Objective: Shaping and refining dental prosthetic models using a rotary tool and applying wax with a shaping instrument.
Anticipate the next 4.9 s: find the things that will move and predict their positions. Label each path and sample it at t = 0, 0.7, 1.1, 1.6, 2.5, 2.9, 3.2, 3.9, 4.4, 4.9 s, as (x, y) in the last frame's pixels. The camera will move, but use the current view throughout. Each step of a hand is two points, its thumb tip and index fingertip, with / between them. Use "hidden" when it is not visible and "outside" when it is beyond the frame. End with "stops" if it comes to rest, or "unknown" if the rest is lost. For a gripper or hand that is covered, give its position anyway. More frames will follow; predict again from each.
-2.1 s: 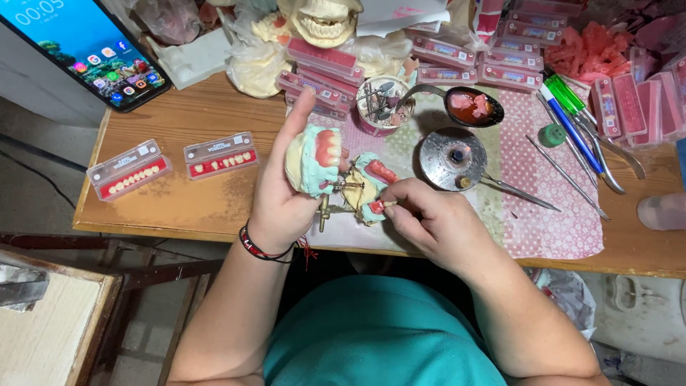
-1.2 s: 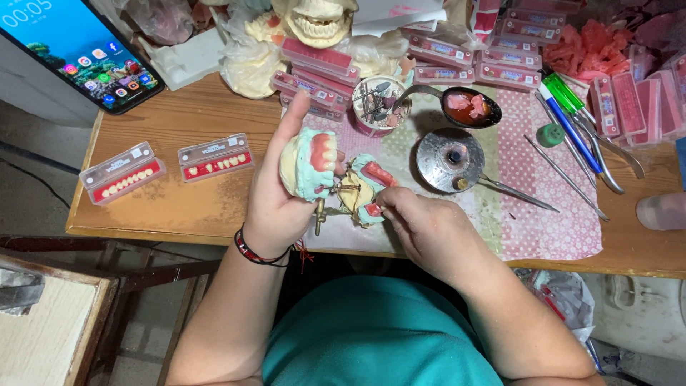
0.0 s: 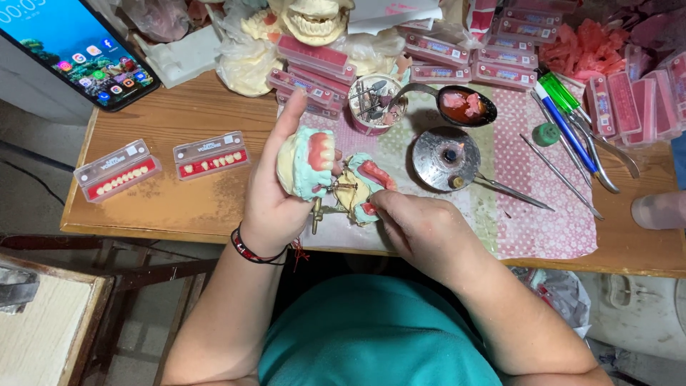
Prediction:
dental articulator with upper and lower denture casts: (333, 178) (333, 177) (333, 177) (333, 178) (332, 177) (317, 192) (360, 207) (400, 233) (402, 231) (404, 222)
left hand: (332, 172)/(294, 99) (333, 174)/(296, 100) (335, 175)/(296, 98) (331, 174)/(296, 100) (335, 176)/(296, 101) (307, 167)/(270, 87) (359, 187)/(356, 111) (371, 197)/(376, 182) (367, 184)/(373, 185) (379, 170)/(398, 167)
right hand: (382, 216)/(375, 208) (382, 216)/(379, 196) (378, 212)/(376, 207) (379, 213)/(375, 206) (378, 213)/(374, 206) (388, 261)/(430, 163) (384, 274)/(415, 168) (408, 299)/(407, 166) (392, 299)/(409, 162) (394, 288)/(425, 159)

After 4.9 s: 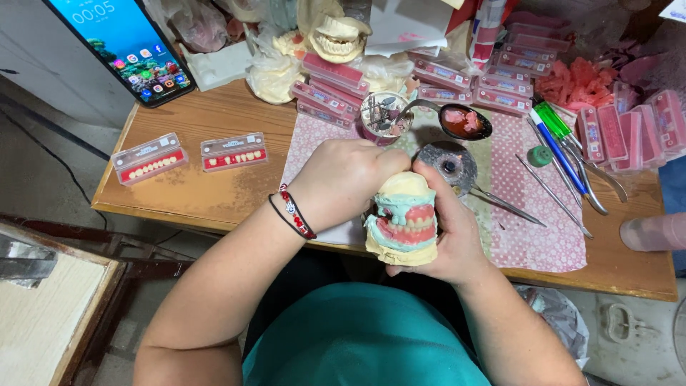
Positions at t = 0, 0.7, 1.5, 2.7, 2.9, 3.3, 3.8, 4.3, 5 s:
dental articulator with upper and lower denture casts: (402, 219) (385, 205) (347, 169) (347, 169) (348, 169) (350, 173) (350, 174) (348, 172) (337, 173)
metal wax spatula: (508, 207) (508, 207) (508, 207) (508, 207) (508, 207) (508, 207) (509, 204) (557, 169) (521, 159)
left hand: (382, 171)/(399, 169) (367, 162)/(392, 150) (327, 163)/(336, 105) (335, 172)/(340, 119) (337, 174)/(342, 119) (338, 181)/(340, 126) (341, 182)/(332, 124) (353, 186)/(331, 128) (340, 180)/(306, 121)
right hand: (389, 280)/(424, 164) (378, 257)/(409, 159) (369, 214)/(371, 196) (375, 205)/(375, 206) (387, 210)/(390, 209) (461, 219)/(460, 215) (516, 210)/(508, 213) (553, 165)/(557, 151) (535, 157)/(522, 153)

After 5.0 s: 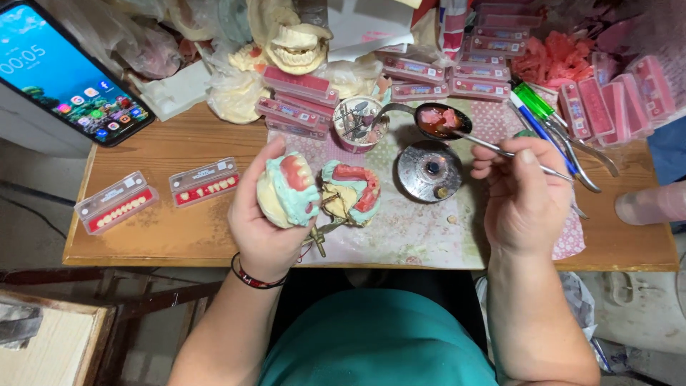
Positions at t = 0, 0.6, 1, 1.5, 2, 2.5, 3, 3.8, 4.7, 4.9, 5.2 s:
metal wax spatula: (508, 154) (429, 228) (438, 231) (507, 154) (441, 219) (427, 243) (419, 249) (428, 246) (426, 250) (427, 248) (432, 244)
left hand: (322, 202)/(276, 146) (326, 203)/(276, 148) (324, 199)/(274, 145) (317, 199)/(271, 144) (316, 194)/(270, 144) (313, 193)/(269, 142) (313, 194)/(268, 142) (310, 192)/(267, 142) stops
right hand: (522, 151)/(508, 147) (439, 238)/(423, 226) (446, 241)/(430, 228) (523, 150)/(503, 146) (459, 233)/(440, 218) (436, 253)/(420, 240) (430, 258)/(409, 245) (438, 255)/(421, 244) (437, 261)/(419, 248) (439, 259)/(423, 246) (442, 252)/(427, 242)

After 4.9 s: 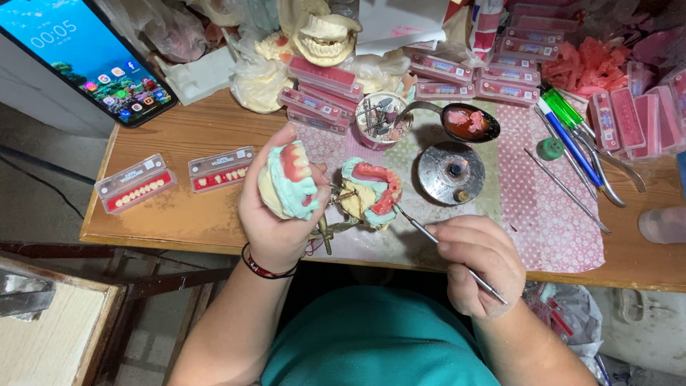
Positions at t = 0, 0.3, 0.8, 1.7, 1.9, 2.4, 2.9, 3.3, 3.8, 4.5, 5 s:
metal wax spatula: (449, 253) (454, 249) (564, 178) (516, 200) (518, 207) stops
small artificial tooth: (470, 225) (470, 225) (470, 225) (470, 225) (470, 225) (470, 226) (381, 223) stops
left hand: (328, 187)/(290, 132) (328, 187)/(290, 132) (343, 199)/(309, 140) (336, 177)/(309, 114) (336, 176)/(313, 114) (341, 184)/(313, 118) (332, 189)/(316, 115) (339, 191)/(316, 115) (339, 190)/(317, 115) stops
right hand: (458, 265)/(441, 249) (462, 258)/(445, 246) (576, 184)/(568, 172) (510, 207)/(512, 206) (477, 230)/(467, 220) (471, 229)/(470, 221) (384, 227)/(381, 216) (381, 225)/(381, 213) (384, 234)/(384, 206) (380, 228)/(377, 223) (378, 229)/(379, 224)

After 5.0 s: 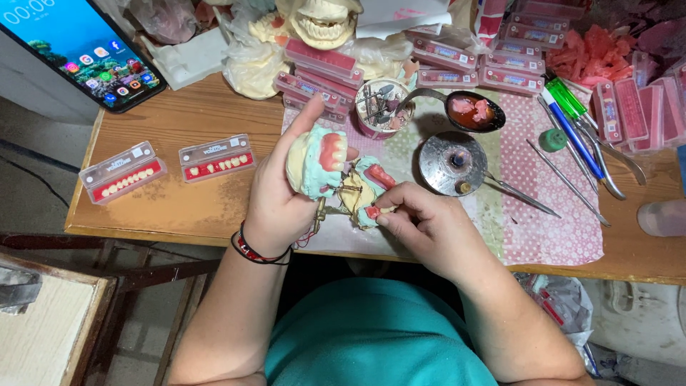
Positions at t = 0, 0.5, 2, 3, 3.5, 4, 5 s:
dental articulator with upper and lower denture casts: (339, 179) (339, 179) (332, 186) (403, 221) (401, 221) (393, 216) (379, 183)
left hand: (346, 179)/(318, 100) (344, 178)/(317, 101) (323, 169)/(305, 101) (377, 183)/(380, 182) (382, 183)/(382, 179) (350, 185)/(356, 175) (326, 172)/(348, 143)
right hand: (379, 219)/(380, 214) (379, 218)/(378, 212) (389, 247)/(436, 169) (402, 288)/(423, 159) (398, 285)/(420, 160) (389, 269)/(409, 161) (386, 224)/(393, 157)

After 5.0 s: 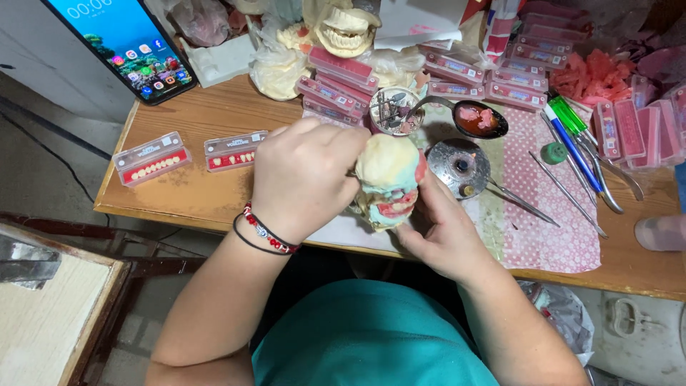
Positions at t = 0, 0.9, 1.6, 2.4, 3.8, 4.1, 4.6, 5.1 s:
dental articulator with upper and lower denture casts: (388, 182) (387, 182) (378, 170) (378, 170) (378, 170) (378, 170) hidden hidden
left hand: (340, 166)/(362, 140) (366, 144)/(377, 137) (345, 212)/(356, 180) (217, 150)/(205, 160) (145, 306)/(155, 292) (108, 359)/(106, 354) outside outside
right hand: (393, 220)/(402, 158) (397, 211)/(428, 148) (422, 206)/(434, 177) (220, 214)/(227, 157) (176, 285)/(183, 293) (154, 323)/(166, 333) (128, 330)/(152, 320) outside/(67, 366)

